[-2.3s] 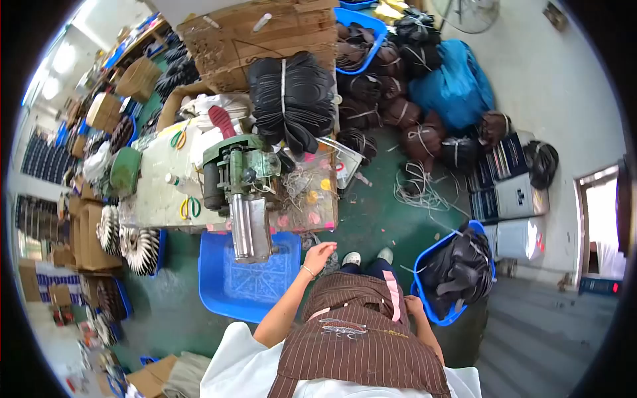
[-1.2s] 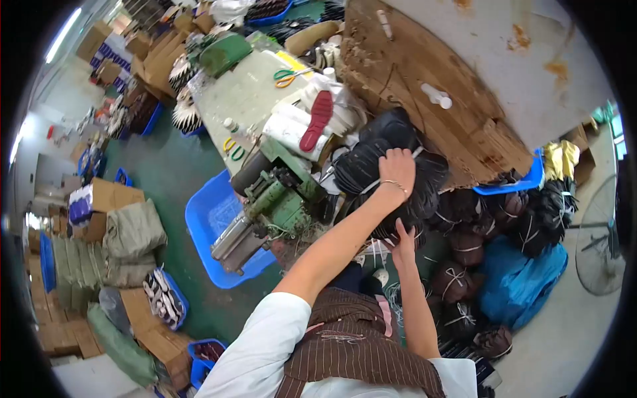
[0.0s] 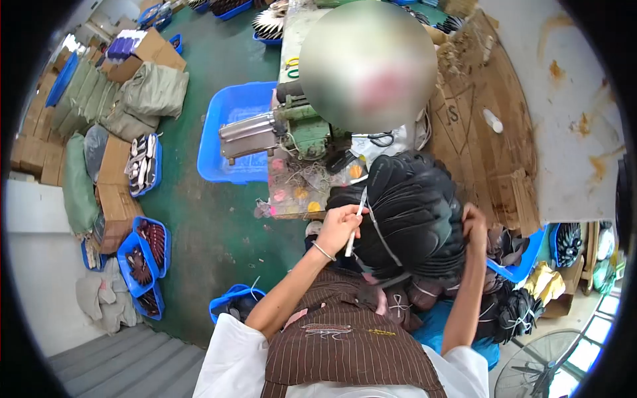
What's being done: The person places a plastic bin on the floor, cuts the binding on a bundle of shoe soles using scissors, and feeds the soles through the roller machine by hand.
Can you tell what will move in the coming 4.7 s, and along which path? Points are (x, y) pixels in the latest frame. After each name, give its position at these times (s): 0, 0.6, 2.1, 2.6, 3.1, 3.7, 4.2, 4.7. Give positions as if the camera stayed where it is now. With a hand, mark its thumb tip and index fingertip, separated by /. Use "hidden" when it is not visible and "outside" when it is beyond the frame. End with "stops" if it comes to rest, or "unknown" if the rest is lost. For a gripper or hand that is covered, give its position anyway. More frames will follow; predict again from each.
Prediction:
bundle of black shoe soles: (403, 216) (386, 149) (406, 148) (406, 148) (406, 148) (406, 148) (406, 148) hidden
empty blue plastic bin: (244, 129) (244, 129) (241, 136) (239, 142) (246, 150) (225, 145) (170, 159) (177, 191)
square metal can with red cap: hidden hidden hidden hidden hidden hidden (235, 124) (249, 126)
left hand: (360, 217)/(367, 211) (354, 178)/(352, 140) (254, 173)/(254, 180) (253, 181)/(251, 182) (261, 204)/(258, 202) (220, 178)/(222, 179) (153, 197)/(158, 197) (159, 238)/(163, 241)
right hand: (464, 227)/(465, 222) (402, 117)/(422, 108) (298, 167)/(300, 162) (301, 158)/(297, 157) (300, 155)/(297, 155) (278, 194)/(280, 189) (226, 187)/(225, 184) (259, 132)/(260, 133)

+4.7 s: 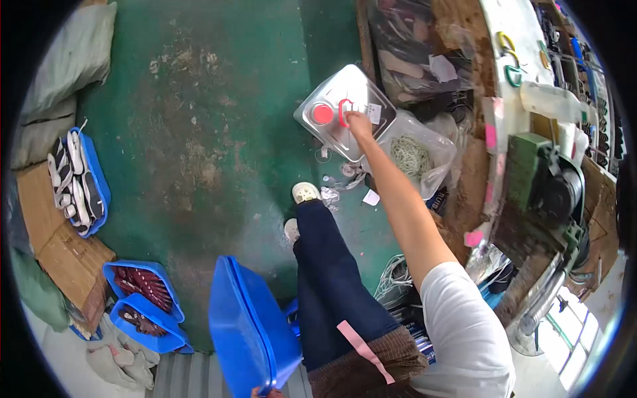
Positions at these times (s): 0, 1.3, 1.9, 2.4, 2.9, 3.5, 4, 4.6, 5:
empty blue plastic bin: (251, 328) (226, 280) (221, 256) (213, 250) (207, 246) (244, 218) (278, 235) (363, 166) (359, 165)
square metal can with red cap: (344, 112) (326, 94) (337, 96) (343, 114) (351, 146) (368, 152) (401, 141) hidden hidden
left hand: (256, 383)/(261, 380) (242, 370)/(255, 374) (221, 339)/(237, 335) (208, 341)/(223, 338) (189, 337)/(196, 333) (204, 344)/(206, 329) (124, 343)/(123, 302) (337, 63)/(347, 40) (339, 80)/(366, 44)
right hand: (347, 117)/(343, 115) (320, 85)/(337, 82) (338, 101)/(344, 105) (347, 116)/(345, 128) (358, 141)/(352, 152) (373, 156)/(365, 157) (401, 250)/(373, 255) (338, 262)/(337, 258) (328, 263)/(328, 261)

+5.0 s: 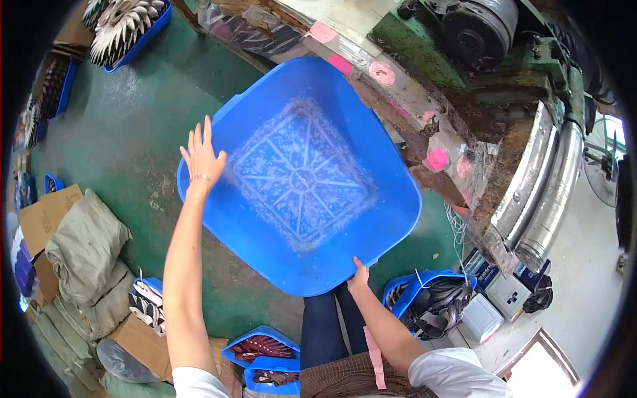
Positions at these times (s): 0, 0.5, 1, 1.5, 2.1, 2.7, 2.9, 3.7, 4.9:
left hand: (221, 153)/(208, 119) (239, 239)/(229, 237) (238, 237)/(230, 230) (247, 244)/(239, 232) (241, 239)/(235, 230) (244, 243)/(238, 233) (243, 236)/(238, 227) (235, 229)/(224, 224) (418, 346)/(416, 344)
right hand: (353, 257)/(358, 253) (368, 240)/(370, 241) (365, 238)/(365, 242) (374, 231)/(375, 235) (361, 237)/(365, 237) (371, 244)/(373, 238) (368, 251)/(370, 247) (364, 250)/(373, 245) (470, 151)/(470, 138)

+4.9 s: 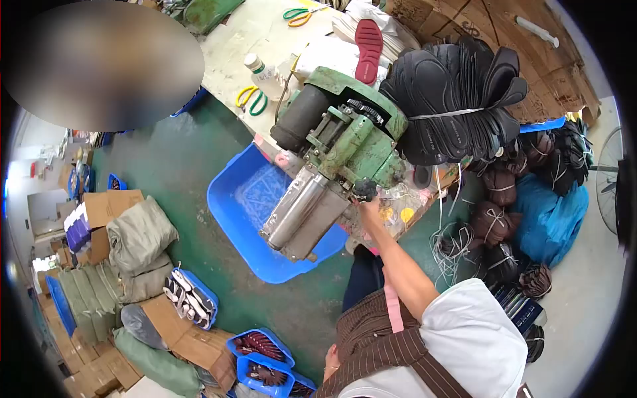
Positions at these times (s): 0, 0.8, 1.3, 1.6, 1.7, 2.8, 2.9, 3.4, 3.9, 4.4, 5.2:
clear plastic bottle with white cap: (265, 77) (265, 77) (265, 77) (265, 77) (265, 77) (265, 77) (265, 77) (260, 78) (242, 52) (432, 166) (448, 209)
left hand: (332, 343)/(333, 342) (332, 326)/(327, 320) (390, 303)/(388, 299) (405, 309)/(403, 306) (406, 315)/(404, 311) (397, 312)/(393, 308) (398, 310)/(394, 306) (423, 314)/(420, 312) (411, 310)/(407, 307) (390, 310)/(386, 306) (386, 320)/(384, 315)
right hand: (359, 194)/(360, 185) (402, 194)/(395, 181) (397, 181)/(391, 176) (388, 172)/(388, 170) (375, 163)/(377, 156) (317, 62)/(315, 39) (298, 74)/(296, 44) (259, 88)/(260, 63) (245, 61)/(242, 44) (451, 196)/(416, 132) (433, 197)/(433, 202)

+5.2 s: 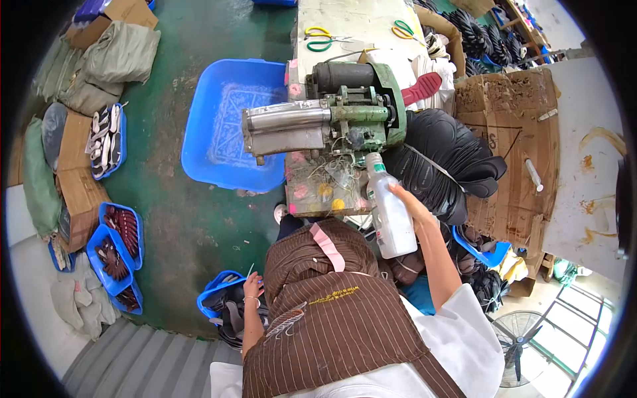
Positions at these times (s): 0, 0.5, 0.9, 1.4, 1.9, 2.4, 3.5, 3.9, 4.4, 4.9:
clear plastic bottle with white cap: (389, 207) (396, 201) (399, 197) (401, 195) (399, 196) (392, 206) (360, 25) (359, 35) stops
left hand: (257, 275)/(257, 271) (251, 259)/(253, 253) (166, 385)/(177, 392) outside (158, 365)/(160, 367) (201, 222)/(210, 193) (247, 303)/(246, 298) (295, 315)/(297, 313) (271, 274)/(272, 269) (245, 226)/(248, 220)
right hand: (389, 186)/(381, 196) (398, 176)/(382, 183) (402, 167)/(382, 181) (405, 168)/(385, 179) (405, 168)/(385, 181) (397, 199)/(384, 192) (355, 27)/(367, 16) (360, 41)/(366, 28) (438, 37)/(434, 31) (466, 217)/(465, 213)

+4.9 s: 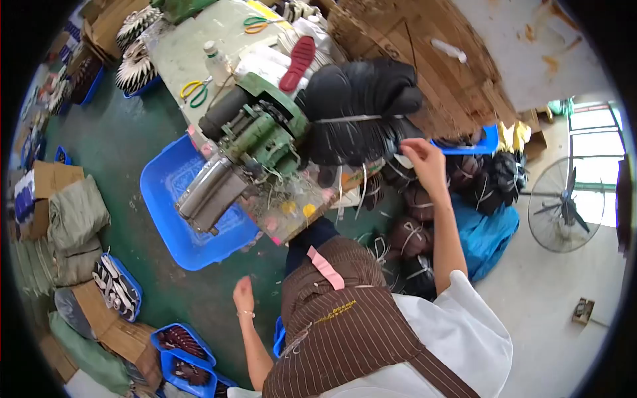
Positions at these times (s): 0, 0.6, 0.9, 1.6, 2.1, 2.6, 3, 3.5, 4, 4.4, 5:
bundle of black shoe soles: (358, 112) (364, 108) (356, 101) (350, 101) (338, 114) (361, 87) (379, 67) (367, 110) (354, 104) stops
scissors with yellow and green handles: (196, 92) (196, 92) (196, 92) (196, 92) (196, 92) (195, 91) (186, 91) (133, 39) (329, 21) (373, 127) (417, 186)
left hand: (249, 282)/(248, 276) (369, 130)/(362, 113) (370, 113)/(358, 101) (366, 115)/(356, 107) (354, 110)/(353, 108) (353, 113)/(352, 111) (341, 109)/(340, 107) (360, 116)/(350, 110) (293, 83)/(292, 75) (319, 86)/(316, 73) (407, 208)/(412, 195)
right hand: (408, 146)/(405, 141) (398, 115)/(413, 103) (390, 98)/(402, 87) (333, 13)/(325, 10) (194, 94)/(197, 97) (196, 108)/(198, 103) (182, 102)/(188, 99) (144, 34)/(138, 42) (393, 121)/(396, 105) (426, 205)/(420, 200) (399, 200)/(383, 195)

